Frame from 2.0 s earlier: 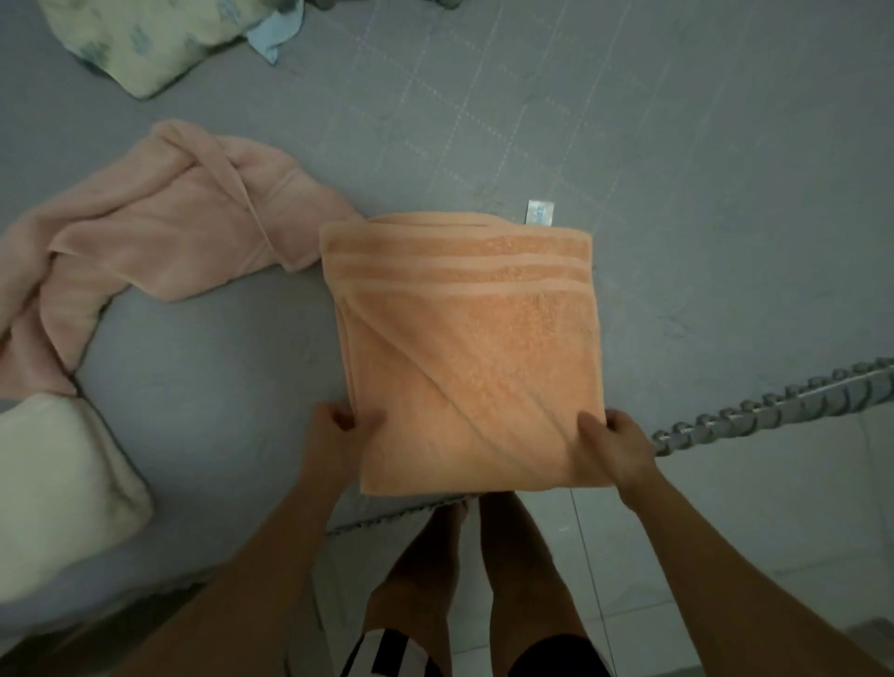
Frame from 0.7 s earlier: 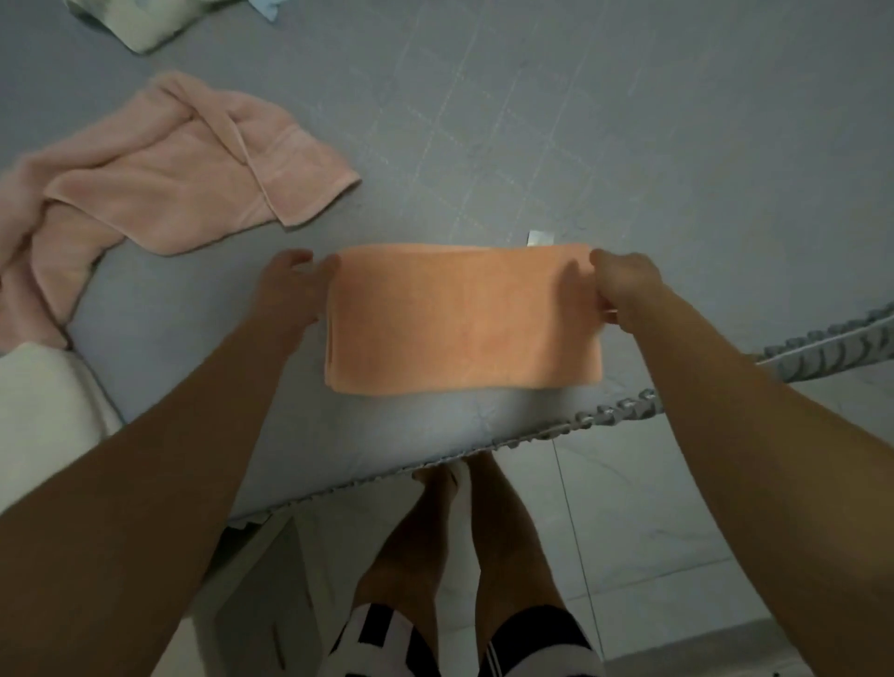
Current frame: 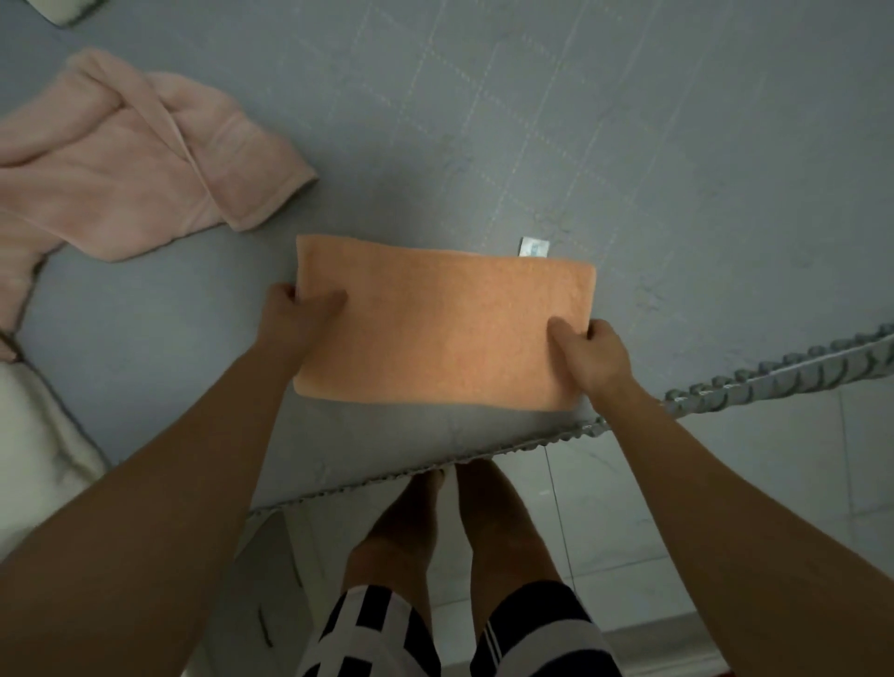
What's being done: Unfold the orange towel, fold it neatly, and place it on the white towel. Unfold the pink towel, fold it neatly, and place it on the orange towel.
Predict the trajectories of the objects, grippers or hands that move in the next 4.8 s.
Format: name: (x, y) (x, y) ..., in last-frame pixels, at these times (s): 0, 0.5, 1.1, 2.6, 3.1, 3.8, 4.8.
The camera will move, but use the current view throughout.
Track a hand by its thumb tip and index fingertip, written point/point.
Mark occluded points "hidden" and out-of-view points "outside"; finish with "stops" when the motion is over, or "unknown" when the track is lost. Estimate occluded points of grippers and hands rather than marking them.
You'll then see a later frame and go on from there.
orange towel: (444, 325) (416, 218) (428, 259) (462, 334) (462, 320) (89, 362) outside
left hand: (343, 295)/(311, 297) (344, 315)/(342, 307) (370, 374)/(360, 350) (426, 280)/(424, 277) (409, 273)/(381, 280) outside/(10, 404) outside
right hand: (556, 322)/(570, 327) (511, 98)/(526, 47) (439, 269)/(418, 223) (559, 283)/(551, 307) (534, 285)/(543, 289) (127, 332)/(133, 305) (75, 233)/(103, 264)

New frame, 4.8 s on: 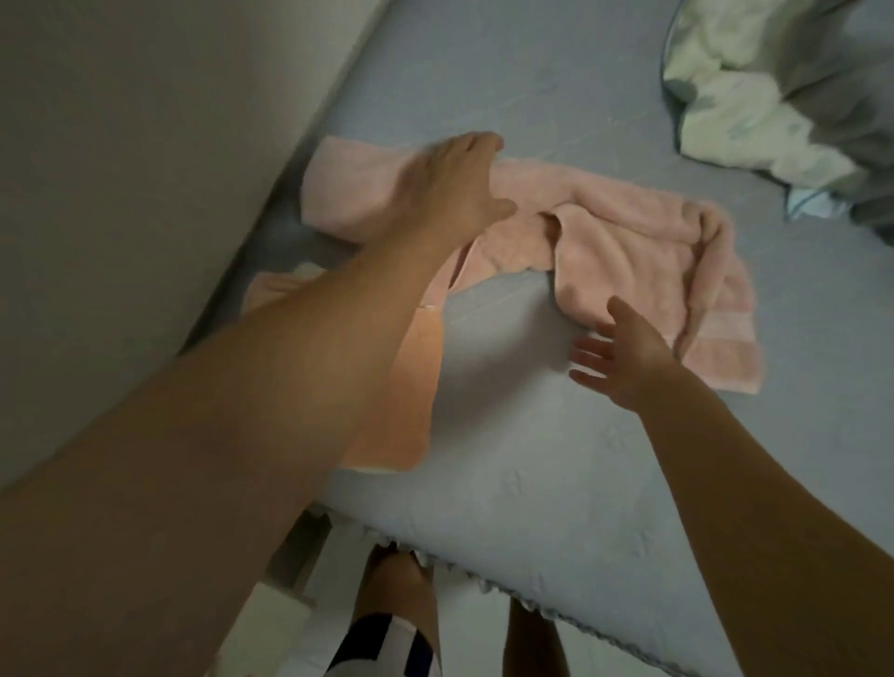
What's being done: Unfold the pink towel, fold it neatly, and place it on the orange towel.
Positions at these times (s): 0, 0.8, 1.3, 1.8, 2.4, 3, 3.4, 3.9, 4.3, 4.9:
pink towel: (559, 230) (699, 364) (687, 409) (711, 440) (634, 435) (648, 411) (657, 382) (684, 380) (726, 430) (676, 440)
left hand: (508, 207)/(494, 149) (690, 443)/(684, 455) (660, 456)/(635, 444) (578, 471)/(577, 475) (656, 244)/(641, 249) (606, 220)/(595, 230) (647, 175)/(629, 198) (597, 479)/(584, 468) (606, 542)/(634, 543) (571, 608)/(541, 550)
right hand: (601, 301)/(578, 325) (775, 393)/(743, 410) (742, 516)/(737, 510) (859, 536)/(845, 534) (704, 354)/(701, 370) (811, 315)/(816, 327) (865, 291)/(857, 303) (749, 529)/(731, 518) (789, 604)/(788, 634) (719, 625)/(728, 587)

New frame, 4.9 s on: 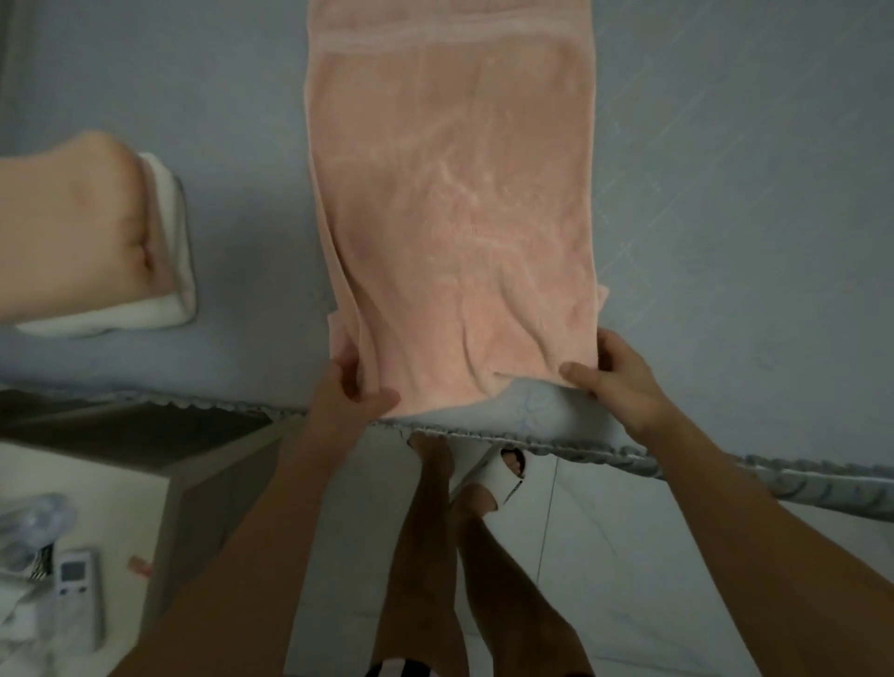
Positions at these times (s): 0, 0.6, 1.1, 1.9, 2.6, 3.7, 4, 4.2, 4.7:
pink towel: (458, 202) (468, 282) (477, 267) (476, 317) (459, 177) (458, 129) (461, 137) (464, 158) (466, 275)
left hand: (397, 395)/(372, 361) (298, 379)/(356, 381) (386, 504)/(384, 495) (358, 572)/(341, 548) (296, 203)/(297, 207) (337, 124)/(320, 147) (325, 215)/(336, 229) (306, 250)/(327, 264) (326, 385)/(331, 407)
right hand: (560, 366)/(576, 335) (649, 330)/(629, 348) (573, 468)/(575, 460) (615, 542)/(610, 545) (596, 185)/(597, 179) (587, 151)/(602, 158) (612, 229)/(615, 256) (633, 245)/(629, 273) (618, 394)/(612, 402)

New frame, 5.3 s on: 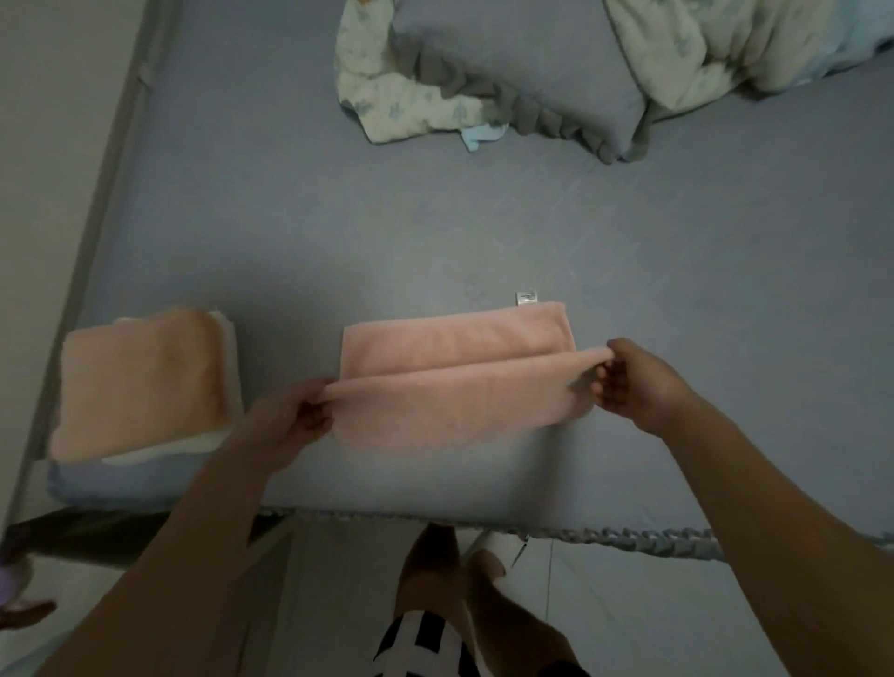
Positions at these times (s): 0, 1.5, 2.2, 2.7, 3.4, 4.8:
pink towel: (461, 380) (477, 358) (503, 427) (534, 480) (517, 413) (114, 364)
left hand: (321, 388)/(332, 385) (411, 368)/(387, 331) (454, 507)/(454, 502) (464, 524)/(469, 511) (476, 371)/(467, 356) (29, 362)/(61, 366)
right hand: (604, 347)/(603, 365) (522, 347)/(540, 307) (529, 497)/(515, 506) (600, 546)/(590, 525) (567, 376)/(570, 378) (152, 342)/(181, 343)

